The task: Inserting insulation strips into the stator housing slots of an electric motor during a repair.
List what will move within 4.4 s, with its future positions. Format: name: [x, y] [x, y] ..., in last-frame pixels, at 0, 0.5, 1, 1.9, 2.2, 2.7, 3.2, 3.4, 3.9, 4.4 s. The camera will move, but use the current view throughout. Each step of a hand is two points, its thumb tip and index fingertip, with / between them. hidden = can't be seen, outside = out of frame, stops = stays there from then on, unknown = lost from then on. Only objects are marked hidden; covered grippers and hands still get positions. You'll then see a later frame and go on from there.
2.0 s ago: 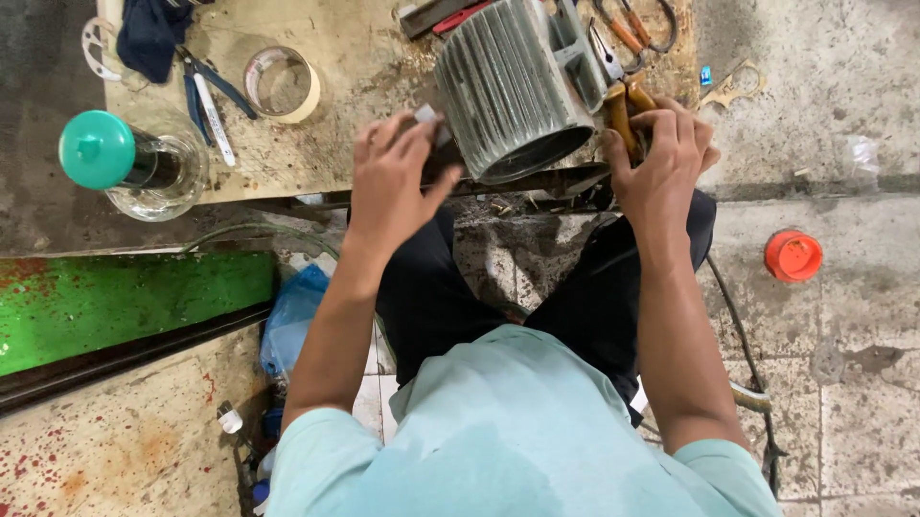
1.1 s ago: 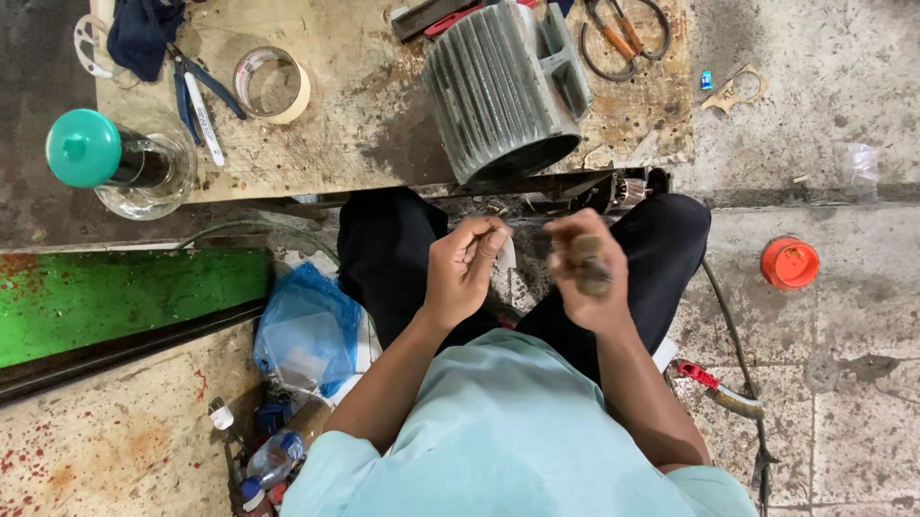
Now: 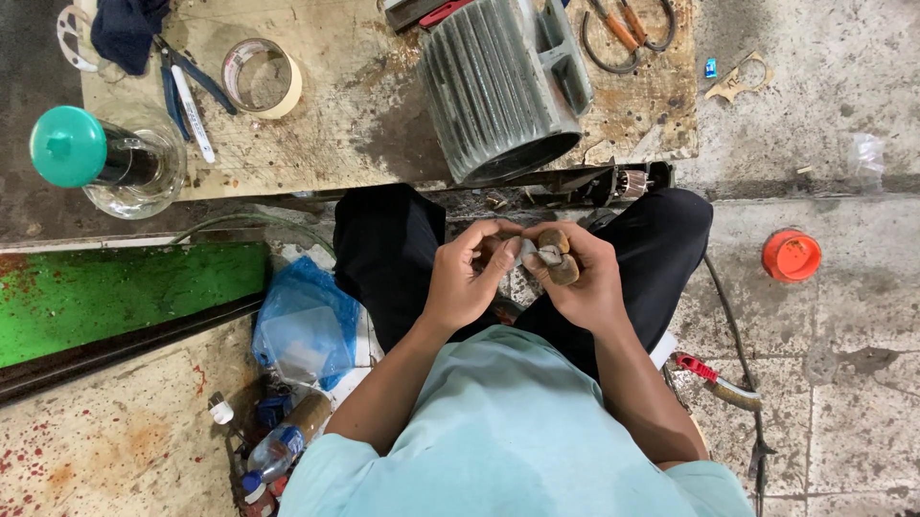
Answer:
yellow-handled pliers: [558, 256] [578, 250] [586, 220] [583, 210] [594, 207] [583, 217] [586, 224] [577, 227] [574, 217] [590, 224]
small white insulation strip: [526, 250] [530, 238] [535, 205] [540, 196] [543, 196] [540, 191] [537, 185] [547, 190] [543, 182] [528, 196]
left hand: [512, 242]/[520, 229] [515, 235]/[525, 220] [526, 204]/[535, 198] [531, 207]/[534, 193] [539, 210]/[538, 191] [532, 189]/[539, 190] [532, 192]/[531, 174] [541, 200]/[540, 179] [539, 193]/[537, 170] [534, 199]/[525, 177]
right hand: [529, 254]/[527, 233] [540, 239]/[542, 245] [541, 214]/[546, 209] [547, 192]/[546, 196] [553, 192]/[549, 195] [543, 203]/[547, 201] [547, 225]/[544, 223] [545, 232]/[538, 224] [549, 211]/[551, 204] [534, 225]/[546, 209]

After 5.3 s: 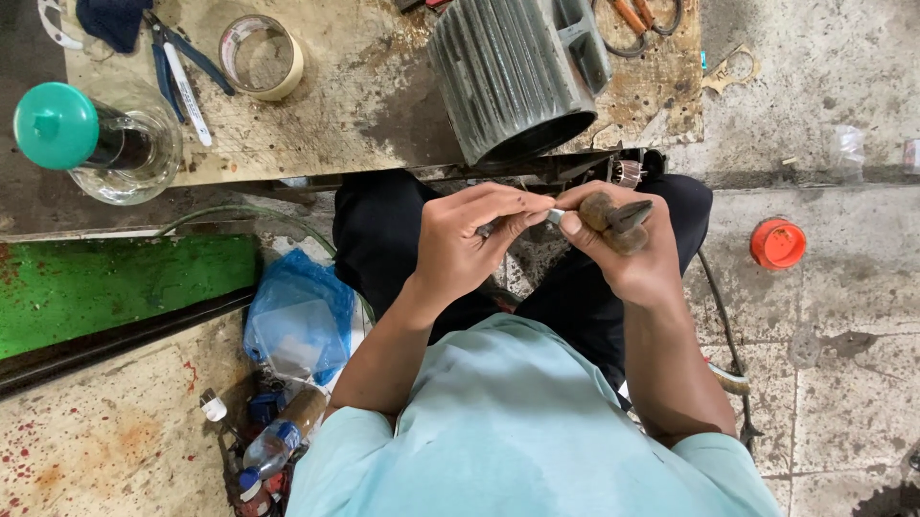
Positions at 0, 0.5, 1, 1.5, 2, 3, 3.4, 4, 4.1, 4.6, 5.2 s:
yellow-handled pliers: [615, 221] [624, 233] [626, 207] [634, 214] [614, 219] [582, 223] [588, 212] [612, 98] [619, 91] stops
small white insulation strip: [555, 215] [563, 210] [568, 187] hidden hidden [554, 183] [552, 175] [543, 172] [543, 184] [588, 206] hidden
left hand: [541, 206]/[548, 203] [552, 214]/[558, 204] [549, 198]/[562, 183] [558, 195]/[562, 180] [563, 194]/[571, 201] [545, 194]/[546, 172] [552, 187]/[552, 167] [531, 181]/[537, 140] [525, 183]/[537, 148] [564, 213]/[574, 183] [569, 201]/[564, 184]
right hand: [563, 217]/[559, 223] [564, 204]/[567, 207] [574, 187]/[574, 189] [567, 209]/[581, 218] [566, 213]/[571, 211] [551, 235]/[540, 199] [554, 211]/[553, 192] [602, 121]/[628, 76] [614, 137]/[620, 135] [579, 206]/[588, 180] [575, 188]/[575, 181]

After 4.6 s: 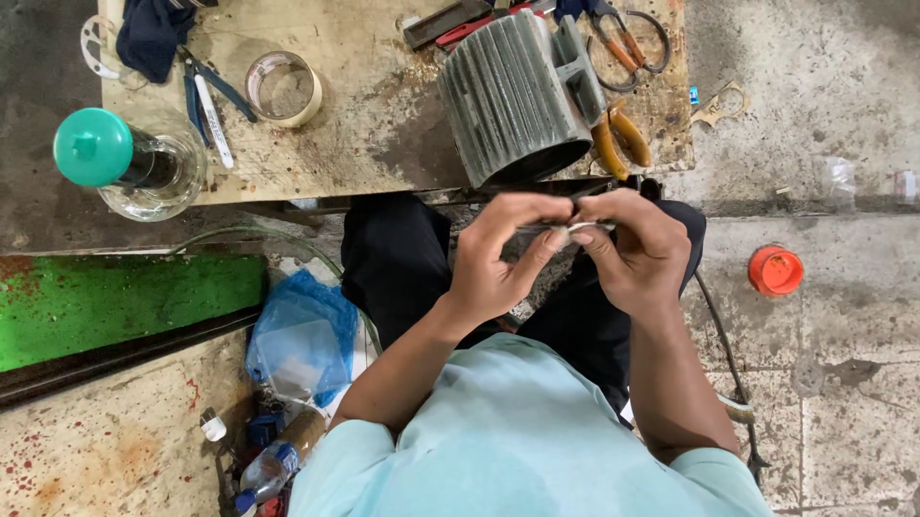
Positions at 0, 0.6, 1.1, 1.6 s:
small white insulation strip: [579, 227] hidden hidden [552, 209]
left hand: [558, 233]/[566, 205] [562, 222]/[557, 206] [566, 224]/[573, 211] [547, 225]/[532, 208]
right hand: [572, 227]/[580, 203] [567, 211]/[568, 204] [580, 207]/[568, 215] [565, 213]/[572, 197]

